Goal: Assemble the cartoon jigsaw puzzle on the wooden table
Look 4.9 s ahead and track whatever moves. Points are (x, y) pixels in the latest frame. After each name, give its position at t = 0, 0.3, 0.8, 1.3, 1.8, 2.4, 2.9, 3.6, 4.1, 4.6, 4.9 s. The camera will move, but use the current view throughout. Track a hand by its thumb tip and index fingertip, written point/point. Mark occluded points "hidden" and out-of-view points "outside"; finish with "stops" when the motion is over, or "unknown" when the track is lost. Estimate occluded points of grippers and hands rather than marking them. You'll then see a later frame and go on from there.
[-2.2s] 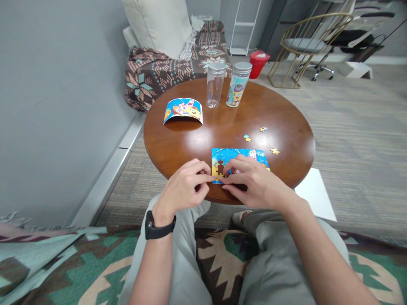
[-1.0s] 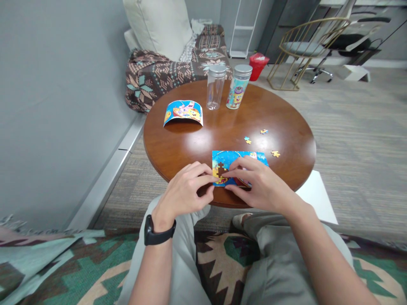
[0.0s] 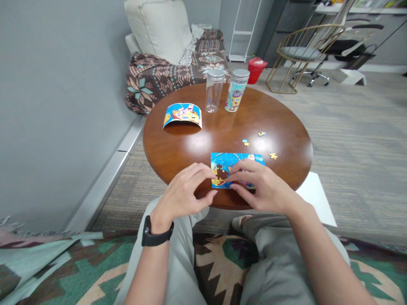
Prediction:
left hand: (212, 189)/(216, 184) (221, 150)/(218, 152) (222, 142)/(220, 144) (223, 142)/(223, 145) (223, 145)/(221, 145) (208, 142)/(211, 143) (207, 162)/(212, 160) (205, 167)/(216, 163) stops
right hand: (232, 185)/(225, 186) (234, 170)/(224, 167) (196, 180)/(185, 170) (194, 174)/(181, 169) (233, 152)/(222, 151) (271, 154)/(266, 150) (246, 141)/(243, 143) (275, 136)/(267, 133) (263, 136)/(258, 133) (261, 137)/(262, 138) (260, 136)/(259, 138)

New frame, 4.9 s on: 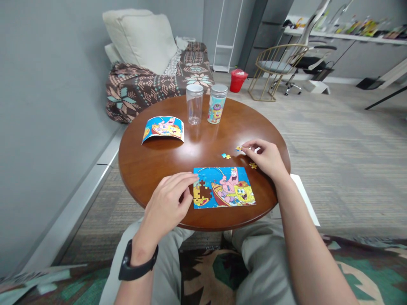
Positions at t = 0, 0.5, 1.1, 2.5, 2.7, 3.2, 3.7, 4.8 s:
yellow multicolored puzzle piece: (240, 148) (214, 186) (241, 161) (205, 193) stops
left hand: (186, 188)/(201, 181) (186, 188)/(201, 181) (187, 187)/(199, 181) (197, 207)/(207, 206) (197, 207)/(207, 205) (197, 209)/(209, 203) (194, 198)/(205, 190) (187, 186)/(199, 176)
right hand: (242, 148)/(242, 150) (217, 183)/(213, 185) (243, 157)/(242, 153) (214, 189)/(208, 193) (214, 195)/(212, 202) (213, 194)/(211, 202) (246, 159)/(238, 157) (250, 169)/(249, 165)

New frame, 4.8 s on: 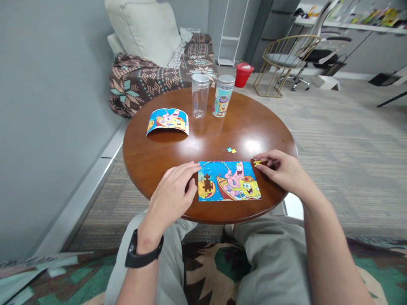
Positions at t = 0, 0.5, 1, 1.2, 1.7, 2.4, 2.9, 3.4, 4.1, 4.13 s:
yellow puzzle piece: (257, 163) (239, 168) (216, 175) (210, 179) (207, 186) stops
blue and yellow puzzle piece: (231, 151) (231, 151) (231, 151) (231, 151) (231, 151) (231, 151) (233, 152) (217, 162) (205, 175) (205, 175)
left hand: (192, 179)/(204, 169) (192, 178)/(203, 169) (192, 180)/(205, 170) (192, 180)/(205, 172) (192, 182)/(207, 181) stops
right hand: (256, 164)/(254, 160) (240, 167)/(240, 168) (214, 175)/(215, 173) (211, 178)/(213, 180) (213, 182)/(208, 187) (213, 192)/(209, 197) (231, 153)/(228, 149) (217, 163)/(213, 161) (208, 173)/(205, 175) (208, 174)/(205, 175)

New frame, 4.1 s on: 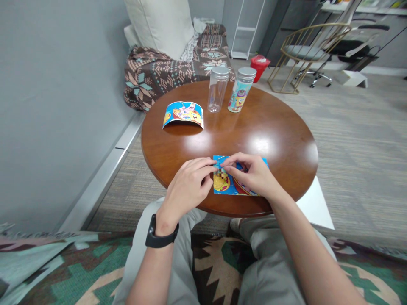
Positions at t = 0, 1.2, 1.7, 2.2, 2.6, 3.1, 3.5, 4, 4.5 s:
left hand: (208, 174)/(221, 172) (208, 175)/(221, 173) (207, 175)/(222, 173) (212, 178)/(225, 173) (212, 177)/(226, 171) (210, 178)/(225, 172) (211, 179)/(225, 173) (212, 177)/(225, 169) (222, 181)/(223, 159)
right hand: (224, 167)/(220, 169) (222, 168)/(220, 170) (224, 165)/(221, 166) (241, 155)/(229, 158) (247, 157)/(234, 160) (231, 174)/(228, 182) (243, 163)/(232, 169) (275, 144)/(259, 154) (274, 145)/(258, 151)

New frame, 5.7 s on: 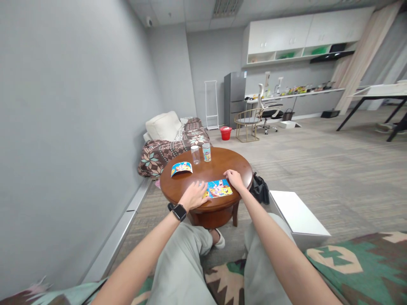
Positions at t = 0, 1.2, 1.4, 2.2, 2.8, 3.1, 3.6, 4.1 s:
cartoon reference picture sheet: (182, 168) (184, 172) (193, 171) (218, 165) (215, 169) (211, 168) stops
left hand: (210, 197)/(208, 184) (186, 180)/(188, 179) (194, 181)/(198, 175) (212, 180)/(215, 177) (209, 177)/(209, 173) (206, 174)/(204, 171) stops
right hand: (228, 172)/(224, 176) (229, 171)/(224, 175) (227, 170)/(223, 176) (225, 170)/(227, 166) (224, 171)/(222, 170) (221, 168)/(222, 169) stops

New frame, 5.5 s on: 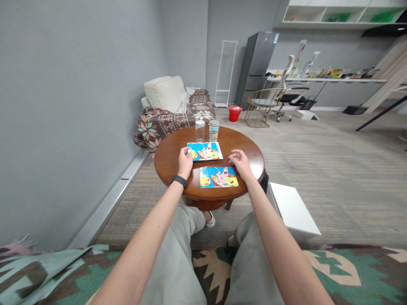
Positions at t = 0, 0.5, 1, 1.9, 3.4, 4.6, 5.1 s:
cartoon reference picture sheet: (205, 152) (201, 152) (199, 151) (199, 151) (186, 168) (192, 181) (197, 177)
cartoon jigsaw puzzle: (219, 177) (219, 177) (219, 177) (224, 179) (220, 167) (218, 163) (218, 163)
left hand: (192, 152)/(190, 148) (197, 156)/(194, 151) (205, 169)/(204, 164) (213, 176)/(210, 167) (193, 192)/(190, 175) (195, 189)/(195, 198) (187, 192)/(192, 192)
right hand: (229, 157)/(232, 153) (228, 159)/(228, 156) (223, 162)/(221, 164) (218, 170)/(218, 167) (214, 170)/(218, 162) (198, 196)/(198, 189) (199, 195)/(199, 191)

